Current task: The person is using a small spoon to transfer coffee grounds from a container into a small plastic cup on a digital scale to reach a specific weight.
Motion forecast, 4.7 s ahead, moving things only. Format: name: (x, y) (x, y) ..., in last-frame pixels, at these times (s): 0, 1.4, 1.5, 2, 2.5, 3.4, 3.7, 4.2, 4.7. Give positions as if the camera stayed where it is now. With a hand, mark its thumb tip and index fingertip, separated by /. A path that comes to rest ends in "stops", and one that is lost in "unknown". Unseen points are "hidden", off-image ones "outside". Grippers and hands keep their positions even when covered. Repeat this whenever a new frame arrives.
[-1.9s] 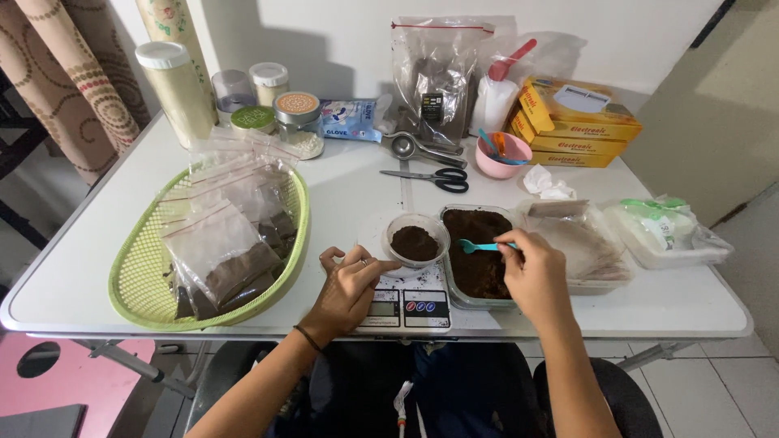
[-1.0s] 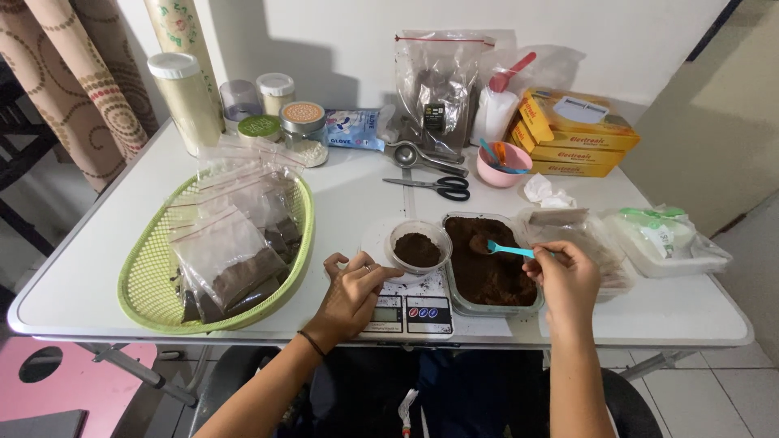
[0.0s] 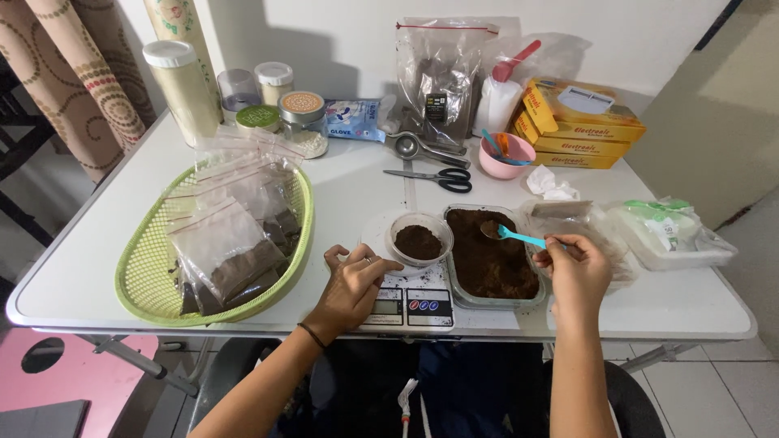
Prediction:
small turquoise plastic spoon: (519, 236) (445, 240) (441, 243) (430, 255) (447, 246) (427, 253) (425, 256) (419, 259) (491, 243)
right hand: (548, 240)/(547, 236) (465, 244)/(460, 243) (461, 247)/(455, 245) (453, 261)/(449, 256) (463, 256)/(463, 252) (438, 267)/(434, 262) (435, 273)/(432, 268) (437, 271)/(432, 266) (511, 260)/(512, 253)

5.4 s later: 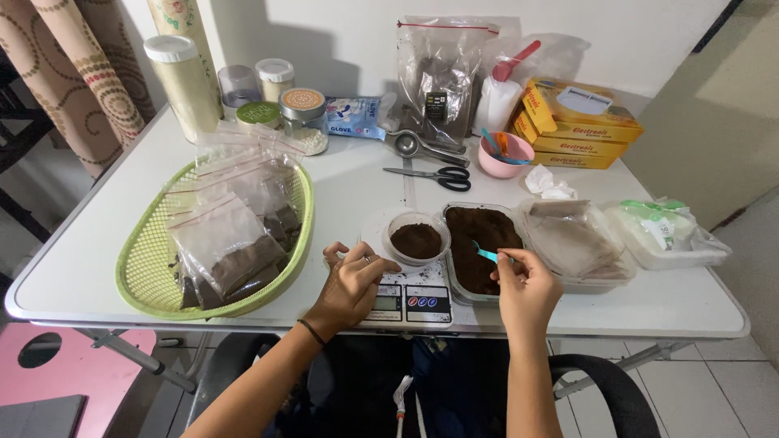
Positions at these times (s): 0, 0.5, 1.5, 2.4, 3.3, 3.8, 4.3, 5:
small turquoise plastic spoon: (489, 255) (500, 246) (444, 236) (468, 234) (475, 230) (489, 228) (458, 239) (440, 245)
right hand: (502, 259)/(497, 255) (523, 255)/(522, 249) (465, 249)/(461, 243) (499, 251)/(498, 247) (510, 251)/(503, 244) (518, 254)/(508, 248) (479, 250)/(481, 245) (463, 244)/(459, 241)

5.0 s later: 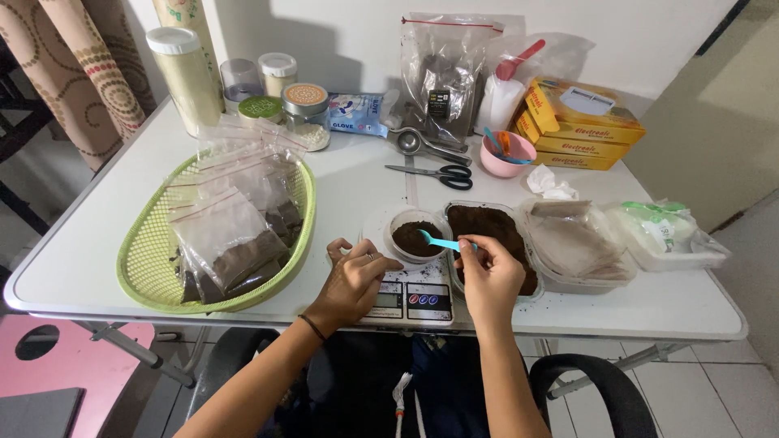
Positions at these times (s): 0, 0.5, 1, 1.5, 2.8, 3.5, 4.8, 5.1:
small turquoise plastic spoon: (443, 243) (496, 230) (500, 226) (443, 243) (515, 235) (539, 244) (429, 245) (423, 252)
left hand: (372, 280)/(393, 280) (372, 278)/(393, 276) (371, 279)/(390, 279) (368, 279)/(398, 267) stops
right hand: (466, 243)/(462, 240) (525, 238)/(527, 236) (524, 236)/(527, 231) (466, 246)/(463, 244) (543, 242)/(546, 238) (563, 245)/(567, 242) (443, 248)/(439, 246) (439, 254)/(434, 253)

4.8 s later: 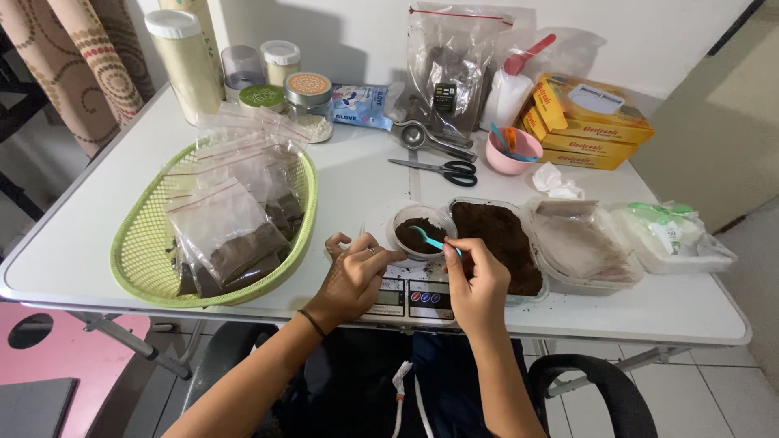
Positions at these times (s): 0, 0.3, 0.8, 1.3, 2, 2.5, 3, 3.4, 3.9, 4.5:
small turquoise plastic spoon: (435, 242) (428, 249) (458, 237) (447, 242) (510, 234) (500, 244) (506, 248) (496, 231) (463, 232) (461, 228)
right hand: (448, 245)/(445, 243) (445, 252)/(439, 250) (480, 244)/(475, 243) (466, 245)/(465, 243) (542, 241)/(544, 242) (519, 244)/(523, 241) (529, 248)/(529, 247) (527, 233)/(528, 237) (486, 234)/(484, 234) (482, 234)/(481, 232)

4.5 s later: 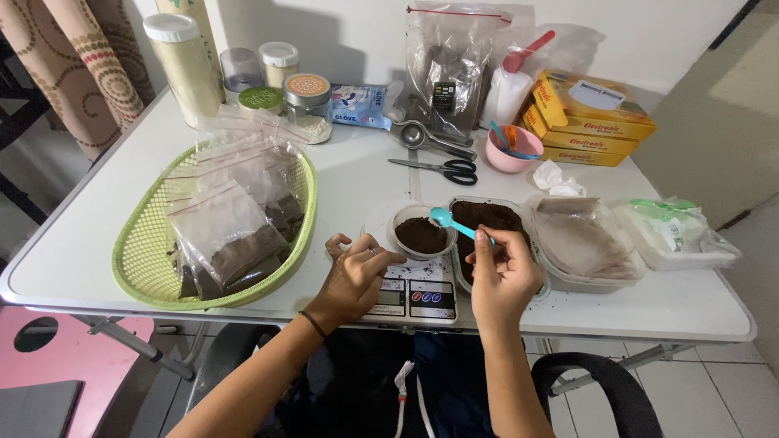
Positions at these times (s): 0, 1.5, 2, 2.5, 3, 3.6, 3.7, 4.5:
small turquoise plastic spoon: (460, 227) (452, 235) (507, 234) (497, 235) (497, 231) (511, 228) (510, 228) (434, 245)
small clear plastic cup: (422, 232) (422, 232) (422, 232) (422, 232) (420, 233) (403, 227) (408, 231) (414, 235)
left hand: (372, 278)/(401, 266) (371, 276)/(400, 267) (375, 285)/(406, 276) (427, 312)/(445, 300) (380, 275)/(408, 252) (373, 235)/(383, 244) (375, 240)/(386, 247) (372, 238)/(390, 250)
right hand: (481, 233)/(481, 231) (478, 237)/(476, 233) (526, 247)/(528, 246) (520, 249)/(519, 244) (510, 244)/(506, 243) (529, 240)/(528, 239) (529, 240)/(527, 238) (459, 247)/(454, 246)

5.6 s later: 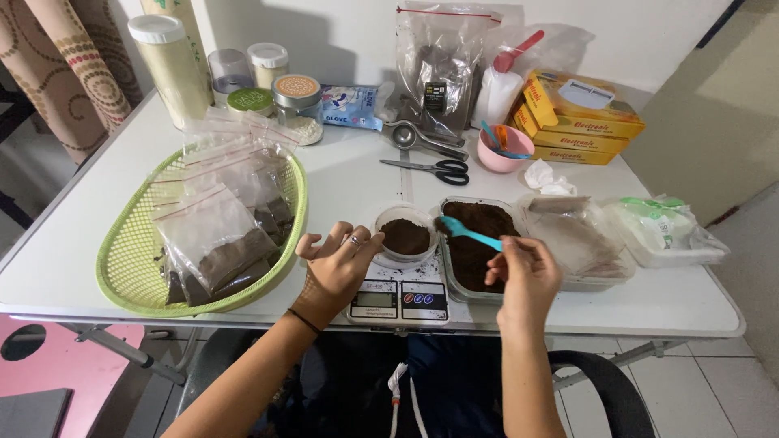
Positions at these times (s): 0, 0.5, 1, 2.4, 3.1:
small turquoise plastic spoon: (473, 235) (491, 251) (470, 265) stops
left hand: (382, 243)/(379, 244) (395, 287)/(419, 260) (550, 259)/(556, 249) (564, 253)/(571, 229) (581, 227)/(589, 213)
right hand: (506, 242)/(504, 241) (504, 251)/(504, 251) (546, 290)/(557, 266) (571, 262)/(582, 255) (586, 245)/(571, 242)

